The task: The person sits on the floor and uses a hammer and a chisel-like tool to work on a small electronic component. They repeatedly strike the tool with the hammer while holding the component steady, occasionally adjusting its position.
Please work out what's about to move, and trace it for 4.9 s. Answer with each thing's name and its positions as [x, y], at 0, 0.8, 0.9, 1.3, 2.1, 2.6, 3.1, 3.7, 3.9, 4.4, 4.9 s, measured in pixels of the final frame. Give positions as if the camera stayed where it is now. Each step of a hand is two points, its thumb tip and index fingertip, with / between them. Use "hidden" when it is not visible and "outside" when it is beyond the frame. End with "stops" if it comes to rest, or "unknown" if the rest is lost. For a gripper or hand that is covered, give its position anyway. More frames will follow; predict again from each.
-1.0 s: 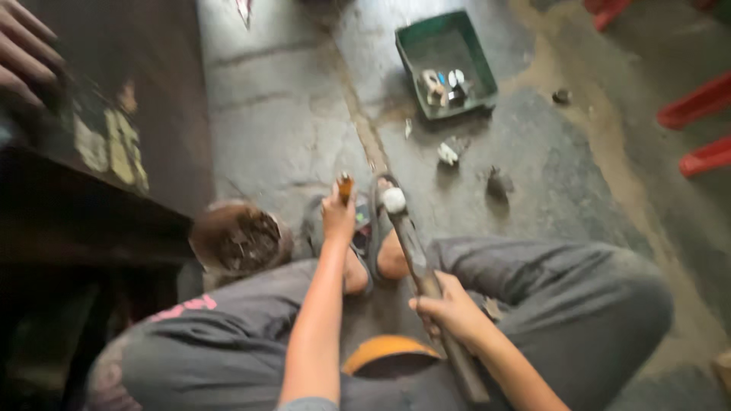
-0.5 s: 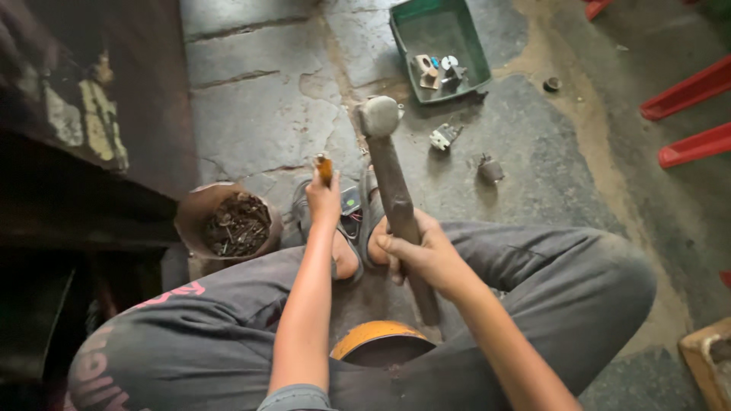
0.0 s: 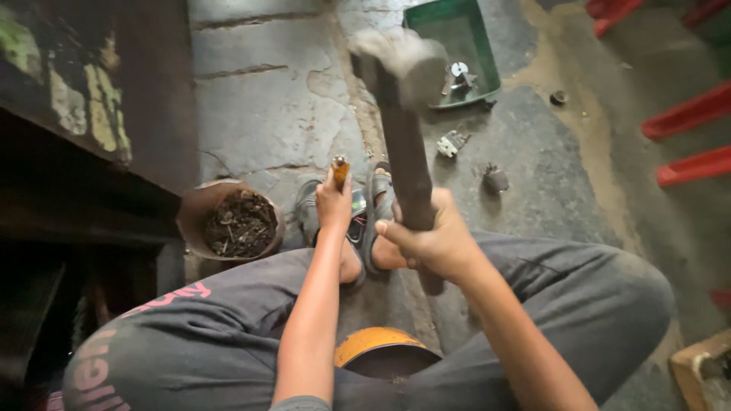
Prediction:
hammer with wooden handle: [408, 154] [435, 188] [443, 205] [443, 217] [417, 234] [387, 152] [373, 217] [388, 220] [400, 215] [387, 227] [392, 227]
orange-handled chisel-like screwdriver: [340, 176] [324, 184] [321, 183] [310, 175] [312, 179] [336, 179] [337, 184] [306, 183] [309, 180] [308, 180] [314, 180]
left hand: [350, 179]/[339, 171] [339, 179]/[331, 178] [334, 180]/[326, 178] [322, 172]/[315, 172] [326, 176]/[317, 176] [343, 181]/[335, 177] [342, 184]/[335, 181] [325, 180]/[315, 181] stops
right hand: [378, 238]/[392, 236] [408, 239]/[415, 234] [416, 239]/[427, 230] [423, 237]/[431, 232] [396, 251]/[407, 251] [377, 230]/[389, 218] [365, 252]/[375, 241] [375, 256]/[383, 252] [386, 245]/[397, 246] [377, 253]/[386, 250] [377, 251]/[382, 246]

